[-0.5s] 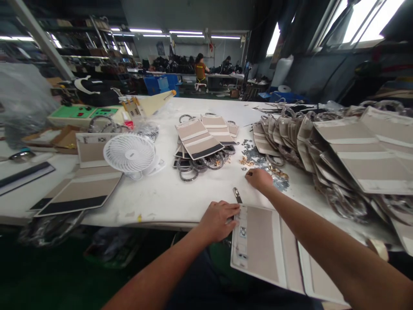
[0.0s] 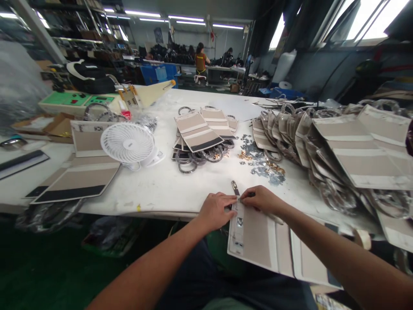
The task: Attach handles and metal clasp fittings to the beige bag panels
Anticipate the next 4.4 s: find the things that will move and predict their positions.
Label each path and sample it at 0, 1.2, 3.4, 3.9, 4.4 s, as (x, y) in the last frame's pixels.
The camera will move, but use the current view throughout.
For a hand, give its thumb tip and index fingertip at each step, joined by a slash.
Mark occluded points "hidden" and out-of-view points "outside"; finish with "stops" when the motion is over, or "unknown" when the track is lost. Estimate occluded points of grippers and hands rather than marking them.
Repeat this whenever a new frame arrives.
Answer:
slim metal hand tool: (250, 195) (263, 197) (244, 179) (241, 175) (249, 186)
left hand: (235, 212)/(241, 201) (240, 202)/(242, 202) unknown
right hand: (245, 200)/(242, 201) (273, 174)/(272, 189) (230, 176)/(239, 189) (225, 176)/(234, 188) (245, 175)/(253, 189)

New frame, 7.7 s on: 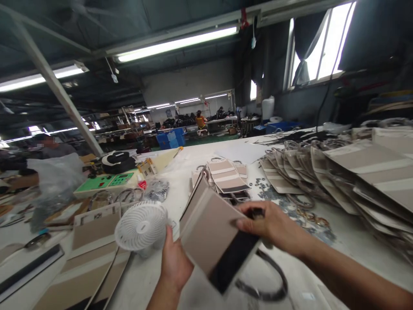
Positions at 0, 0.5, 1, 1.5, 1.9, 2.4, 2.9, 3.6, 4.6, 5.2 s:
beige bag panel with handles: (216, 234) outside outside outside outside outside stops
slim metal hand tool: (257, 213) outside outside outside outside outside outside hidden (312, 287) (317, 284)
left hand: (174, 222)/(193, 217) (215, 304)/(219, 262) outside outside/(289, 278) outside outside/(301, 298) outside/(302, 300) outside/(299, 303) (303, 309)/(302, 304) (301, 304)/(303, 302)
right hand: (234, 229)/(234, 227) outside unknown

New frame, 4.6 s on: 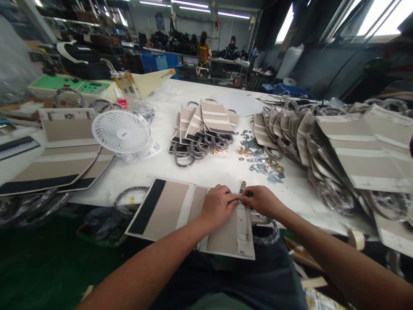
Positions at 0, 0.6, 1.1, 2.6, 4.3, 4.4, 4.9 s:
beige bag panel with handles: (194, 217) (195, 216) (196, 216) (198, 214) (197, 223) (199, 221) (197, 225)
slim metal hand tool: (249, 194) (253, 192) (253, 193) (257, 193) (241, 184) (241, 185) (246, 189)
left hand: (238, 202)/(238, 200) (238, 200)/(239, 199) (241, 202)/(242, 201) (241, 200)/(244, 199) (239, 196)/(231, 193) (238, 195)/(230, 193) (238, 196)/(229, 197)
right hand: (242, 197)/(243, 200) (248, 200)/(244, 201) (248, 200)/(248, 204) (252, 197)/(252, 197) (229, 179)/(238, 193) (226, 184)/(235, 197) (242, 174)/(251, 190)

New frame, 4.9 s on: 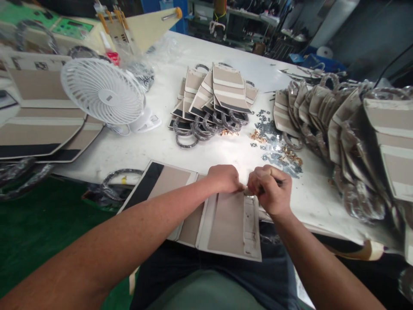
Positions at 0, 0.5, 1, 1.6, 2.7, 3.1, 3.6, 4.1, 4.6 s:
beige bag panel with handles: (195, 211) (197, 204) (194, 209) (193, 204) (195, 201) stops
slim metal hand tool: (265, 185) (275, 185) (254, 186) (260, 143) (264, 205) (262, 204) (264, 206) (281, 205) (277, 203)
small metal backing plate: hidden hidden hidden (254, 145) (249, 209) stops
left hand: (245, 185)/(235, 184) (247, 185)/(236, 185) (243, 192)/(241, 175) (228, 246)/(246, 212) (231, 243)/(251, 220) (231, 244)/(252, 218) (234, 244)/(253, 217) (233, 244)/(252, 217) (231, 241)/(251, 217)
right hand: (262, 165)/(270, 186) (275, 170)/(280, 191) (250, 190)/(247, 183) (255, 147)/(253, 140) (250, 208)/(249, 203) (252, 207)/(251, 209) (257, 210)/(252, 208) (312, 184)/(306, 200) (264, 189)/(264, 209)

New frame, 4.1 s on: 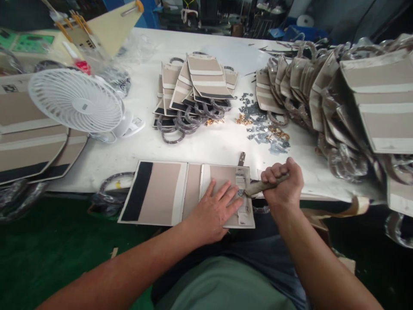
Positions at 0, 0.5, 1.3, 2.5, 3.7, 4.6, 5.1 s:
beige bag panel with handles: (190, 194) (190, 194) (190, 194) (205, 288) hidden hidden hidden
slim metal hand tool: (265, 183) (255, 181) (256, 185) (359, 245) hidden hidden (289, 219)
left hand: (229, 228)/(243, 201) (227, 226)/(242, 200) (228, 227)/(240, 202) (146, 263)/(182, 207) unknown
right hand: (287, 158)/(286, 174) (241, 170)/(246, 189) (255, 172)/(258, 192) (308, 223)/(325, 194) unknown

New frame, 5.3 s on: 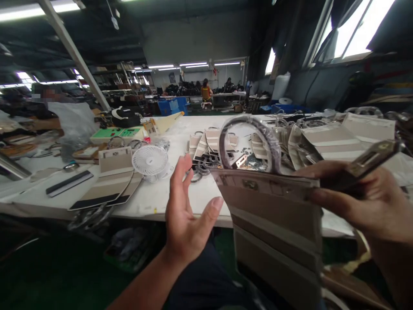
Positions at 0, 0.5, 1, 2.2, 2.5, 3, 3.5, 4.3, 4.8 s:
beige bag panel with handles: (277, 237) (269, 231) (271, 225) (271, 231) (276, 228) (281, 230) (285, 231) (277, 231) (271, 229)
slim metal hand tool: (252, 200) (245, 193) (246, 192) (235, 202) (242, 205) (248, 205) (246, 208) (259, 183) (259, 181)
small metal backing plate: (250, 183) (240, 226) (238, 217) (238, 220) (238, 219) (238, 215) hidden hidden (238, 217)
left hand: (224, 201)/(190, 158) (239, 234)/(242, 231) (236, 218)/(238, 223) (238, 218)/(238, 224) (238, 219)/(238, 225) (223, 217)/(218, 211) (239, 216)/(238, 200) (237, 219)/(238, 201) (240, 220)/(237, 201)
right hand: (301, 191)/(293, 179) (240, 202)/(240, 207) (244, 176)/(249, 188) (236, 188)/(241, 204) (238, 195)/(243, 211) (245, 202)/(243, 204) (245, 205)/(244, 208) (254, 184)/(254, 185) (254, 182)/(254, 184)

